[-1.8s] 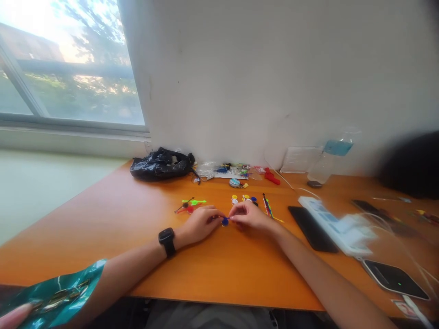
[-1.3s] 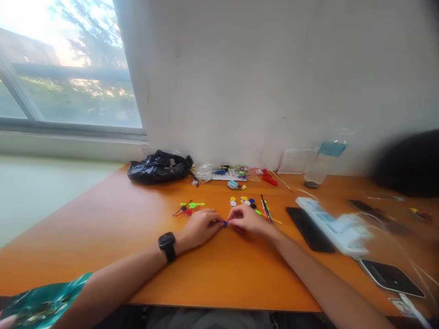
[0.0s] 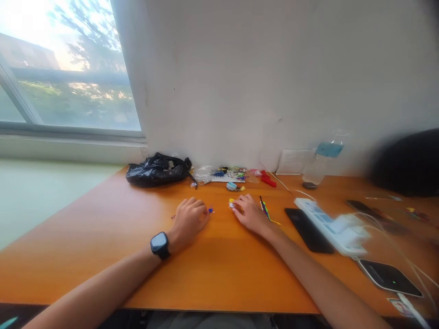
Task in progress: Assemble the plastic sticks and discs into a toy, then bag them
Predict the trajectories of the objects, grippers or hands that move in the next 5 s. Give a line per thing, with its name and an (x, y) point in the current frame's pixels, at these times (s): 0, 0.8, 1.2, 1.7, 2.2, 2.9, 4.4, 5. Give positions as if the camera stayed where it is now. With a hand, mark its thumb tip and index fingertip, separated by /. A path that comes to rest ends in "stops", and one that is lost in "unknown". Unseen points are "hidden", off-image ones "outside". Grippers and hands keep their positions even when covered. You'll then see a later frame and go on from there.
blue stick-and-disc toy: (211, 211) (201, 209) (196, 208) stops
white plastic disc: (232, 206) (218, 219) (218, 222) (217, 225) (218, 228) (218, 231) (216, 221) (216, 225)
white plastic stick: hidden hidden (243, 210) (241, 206) (239, 207) (239, 202) (221, 218) (219, 224)
left hand: (210, 212)/(206, 219) (209, 216)/(215, 213) (217, 227)/(222, 231) (216, 227)/(220, 229) (218, 231)/(220, 230) (219, 232)/(220, 233) (222, 223)/(220, 224) (218, 226)/(218, 229)
right hand: (234, 207)/(232, 208) (237, 206)/(236, 208) (245, 205)/(244, 211) (242, 206)/(244, 213) (240, 207)/(243, 214) (242, 205)/(243, 208) (218, 223)/(221, 220) (219, 225)/(221, 224)

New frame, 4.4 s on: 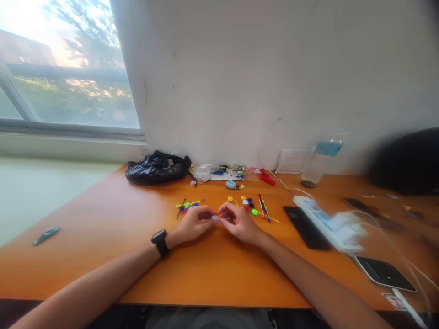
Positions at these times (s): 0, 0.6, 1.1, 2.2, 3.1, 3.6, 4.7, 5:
white plastic disc: (215, 218) (215, 222) (216, 221) (215, 221) hidden hidden (201, 210) (200, 207)
white plastic stick: (219, 216) (218, 221) (218, 221) (217, 223) (218, 220) (214, 212) (201, 210) (200, 207)
yellow plastic stick: (237, 203) (237, 203) (237, 203) (237, 203) (237, 203) (235, 204) (224, 212) (230, 200)
left hand: (221, 220)/(219, 221) (217, 223)/(217, 226) (218, 224)/(219, 226) (218, 225)/(220, 227) (214, 218)/(213, 223) (212, 214)/(209, 220) (222, 239)/(229, 237) (219, 234)/(225, 222)
right hand: (217, 221)/(220, 217) (218, 222)/(220, 221) (222, 216)/(221, 216) (223, 214)/(221, 216) (238, 206)/(242, 212) (237, 209)/(240, 215) (230, 213)/(230, 217) (236, 203)/(233, 206)

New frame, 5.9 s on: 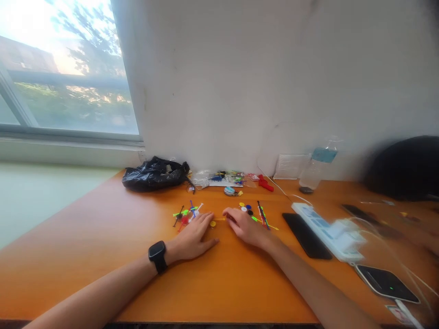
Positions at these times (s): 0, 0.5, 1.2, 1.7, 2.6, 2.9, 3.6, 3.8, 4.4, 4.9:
yellow plastic disc: (213, 223) (214, 226) (214, 225) (215, 226) (214, 228) (214, 233) (215, 218) stops
yellow plastic stick: (221, 219) (218, 211) (212, 227) (213, 228) (214, 228) (212, 235) (215, 218) (216, 217) (217, 215) (219, 220)
left hand: (216, 239)/(218, 220) (214, 229)/(211, 229) (217, 229)/(217, 226) (217, 228)/(219, 227) (215, 231)/(218, 229) (217, 228)/(220, 226) (216, 221)/(214, 219) (216, 220)/(214, 218) (217, 222)/(214, 221) (217, 224)/(214, 223)
right hand: (229, 217)/(224, 218) (227, 211)/(228, 217) (219, 226)/(222, 229) (222, 228)/(222, 230) (221, 229)/(220, 233) (223, 224)/(223, 231) (230, 212)/(228, 229) (232, 209)/(237, 233) (226, 214)/(222, 223) (225, 216)/(222, 226)

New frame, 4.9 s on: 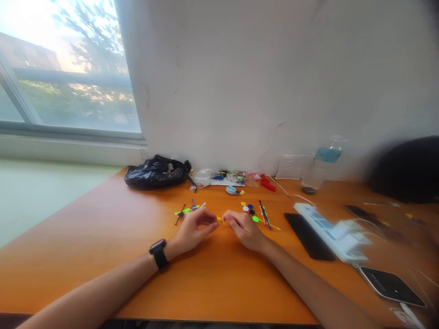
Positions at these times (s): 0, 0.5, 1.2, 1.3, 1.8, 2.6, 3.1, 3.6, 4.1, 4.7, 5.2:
blue stick-and-disc toy: (194, 207) (194, 207) (206, 209) (208, 209) (216, 210) (214, 219) (213, 214) stops
white plastic disc: hidden hidden (198, 211) (199, 212) (206, 215) (218, 221) stops
white plastic stick: (202, 207) (202, 207) (201, 207) (201, 208) (208, 212) (220, 218) stops
yellow plastic disc: (219, 219) (220, 222) (225, 223) (223, 223) (214, 232) stops
yellow plastic stick: (220, 219) (220, 222) (223, 218) (222, 219) (213, 236) stops
green stick-and-disc toy: (187, 211) (187, 211) hidden hidden hidden (210, 224) stops
clear plastic bag: (202, 177) (202, 177) (202, 177) (202, 177) (202, 177) (202, 177) (202, 177) (202, 177) (208, 177) (216, 174) (220, 174)
left hand: (219, 224)/(216, 223) (220, 229)/(217, 227) (202, 216)/(199, 208) (205, 220)/(205, 204) (219, 246)/(222, 213) (219, 235)/(223, 214) unknown
right hand: (227, 216)/(224, 226) (220, 224)/(221, 226) (223, 223)/(231, 227) (221, 226)/(224, 225) (218, 232)/(214, 229) (222, 188)/(220, 188) (220, 183)/(215, 179) (217, 185)/(212, 177) (216, 180)/(211, 177) (225, 173)/(223, 172) (230, 167)/(232, 168)

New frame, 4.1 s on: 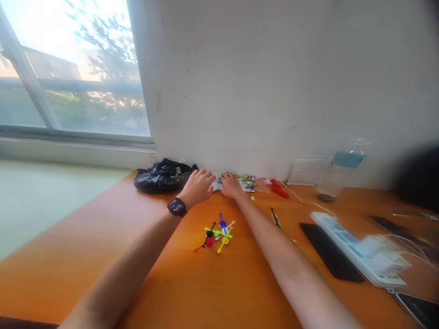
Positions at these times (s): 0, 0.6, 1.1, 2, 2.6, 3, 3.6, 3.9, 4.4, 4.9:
black stick-and-disc toy: (209, 234) (209, 234) (209, 234) (209, 234) (209, 234) (209, 234) (209, 234) (207, 235) (214, 218) (236, 175)
clear plastic bag: (216, 184) (225, 181) (230, 182) (226, 180) (223, 178) (223, 177) (211, 177) (211, 177) (215, 177) (220, 181)
left hand: (211, 187)/(213, 183) (217, 184)/(215, 187) (221, 186)/(222, 183) (218, 181)/(224, 176) (231, 191)/(226, 163) (228, 196)/(224, 161) (208, 187)/(210, 169) (209, 189)/(210, 169) (214, 190)/(217, 169) (219, 196)/(221, 173)
right hand: (224, 186)/(219, 182) (234, 180)/(232, 179) (240, 174)/(242, 175) (237, 172)/(238, 173) (227, 174)/(229, 160) (228, 177)/(229, 161) (216, 206)/(212, 209) (210, 248)/(207, 244) (215, 217)/(215, 217) (239, 172)/(239, 172)

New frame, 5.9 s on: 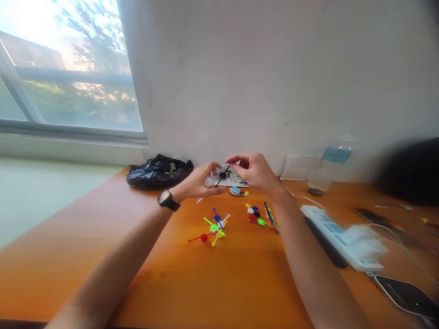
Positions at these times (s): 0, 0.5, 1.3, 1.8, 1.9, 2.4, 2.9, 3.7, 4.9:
blue stick-and-disc toy: (217, 218) (217, 218) (217, 218) (217, 218) (217, 218) (218, 219) (217, 203) (235, 164) (224, 175)
left hand: (224, 191)/(222, 170) (224, 188)/(221, 168) (224, 189)/(222, 165) (219, 188)/(219, 168) (215, 187)/(214, 172) (210, 187)/(209, 173) (213, 187)/(211, 175) (208, 188)/(210, 175) (213, 192)/(218, 177)
right hand: (230, 165)/(226, 167) (234, 171)/(229, 174) (227, 175)/(224, 178) (229, 167)/(227, 166) (230, 164)/(231, 165) (217, 223)/(224, 220) (214, 204)/(220, 208) (235, 164)/(238, 169) (232, 173)/(224, 176)

